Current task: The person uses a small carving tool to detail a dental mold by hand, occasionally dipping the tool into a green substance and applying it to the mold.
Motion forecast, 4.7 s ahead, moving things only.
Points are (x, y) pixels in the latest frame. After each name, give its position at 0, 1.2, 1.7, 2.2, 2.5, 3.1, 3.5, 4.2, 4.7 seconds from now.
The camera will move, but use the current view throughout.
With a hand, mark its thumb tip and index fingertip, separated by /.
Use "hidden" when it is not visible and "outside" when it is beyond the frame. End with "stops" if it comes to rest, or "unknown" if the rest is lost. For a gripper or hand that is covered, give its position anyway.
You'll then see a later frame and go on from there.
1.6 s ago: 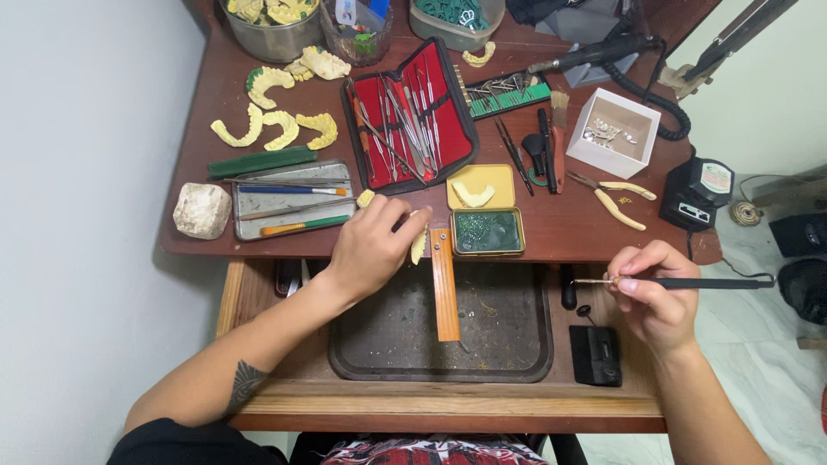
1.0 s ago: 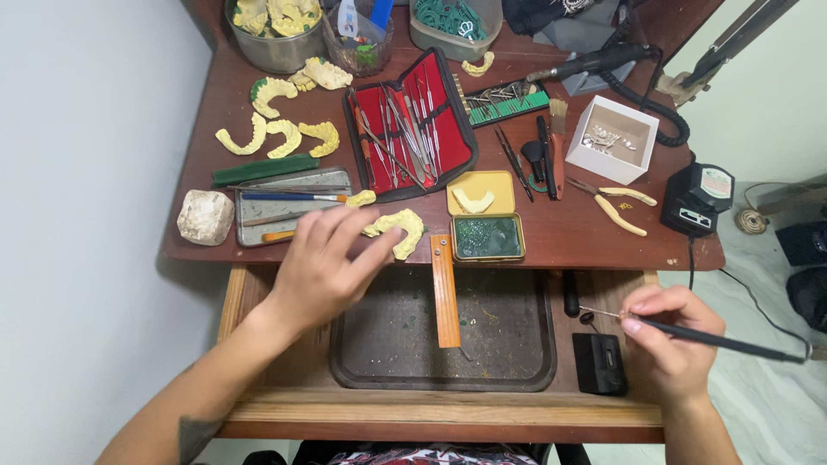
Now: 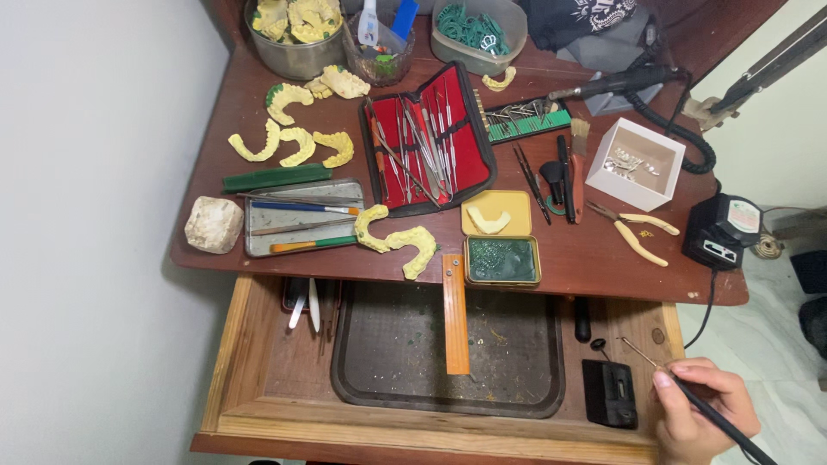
black-handled wax carving pen: (699, 403) (704, 392) (699, 438) (671, 438) (680, 432) (682, 436) (689, 444) (674, 430) (626, 288)
right hand: (660, 371)/(680, 375) (655, 340)/(673, 345) (637, 380)/(654, 384) (611, 409)/(620, 406) (621, 409)/(628, 409) (623, 415)/(632, 415) (632, 427)/(641, 426) (613, 411)/(621, 410) (556, 281)/(565, 267)

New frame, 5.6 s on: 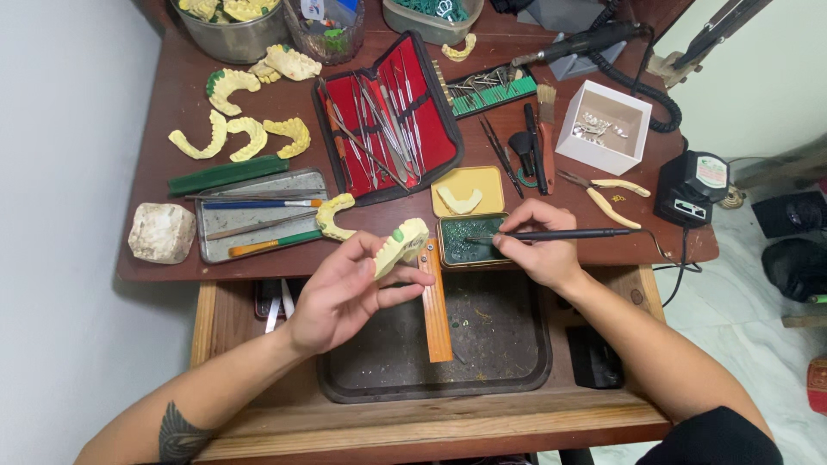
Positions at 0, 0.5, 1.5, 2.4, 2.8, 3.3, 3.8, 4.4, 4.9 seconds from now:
pale yellow dental mold with green wax spot: (402, 245) (428, 254) (431, 267) (437, 277) (435, 276) (418, 252) (423, 265) stops
left hand: (373, 268)/(382, 262) (421, 294)/(427, 226) (436, 272)/(429, 246) (441, 279)/(445, 245) (441, 279)/(444, 246) (426, 252)/(432, 223) (429, 263)/(432, 230) (430, 269)/(435, 240) (424, 265)/(435, 230)

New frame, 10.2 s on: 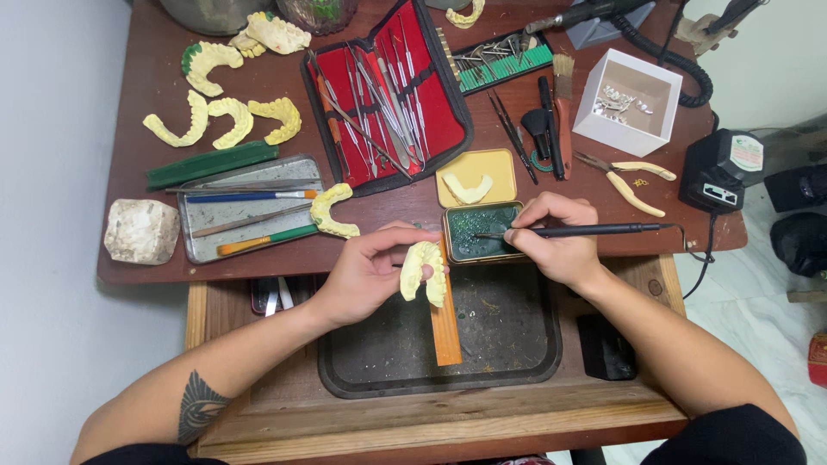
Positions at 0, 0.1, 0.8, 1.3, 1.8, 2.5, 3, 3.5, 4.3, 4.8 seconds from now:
black-handled wax carving pen: (570, 231) (570, 231) (571, 232) (571, 231) (571, 232) (618, 266) (657, 285) (658, 313) (646, 343) (643, 341)
pale yellow dental mold with green wax spot: (426, 266) (426, 266) (427, 267) (427, 267) (428, 267) (433, 288) (452, 316) (451, 345) stops
left hand: (434, 269)/(438, 232) (434, 269)/(438, 232) (435, 270)/(439, 231) (434, 269)/(438, 232) (435, 269)/(439, 232) (439, 291)/(441, 245) (458, 331)/(455, 275) (458, 361)/(462, 294) (444, 352)/(474, 308) (444, 351)/(472, 309)
right hand: (509, 228)/(515, 227) (510, 227)/(515, 227) (510, 227)/(515, 228) (510, 227)/(516, 228) (511, 228)/(516, 229) (545, 278)/(563, 252) (588, 300)/(612, 271) (579, 329)/(594, 306) (565, 352)/(582, 332) (559, 352)/(580, 332)

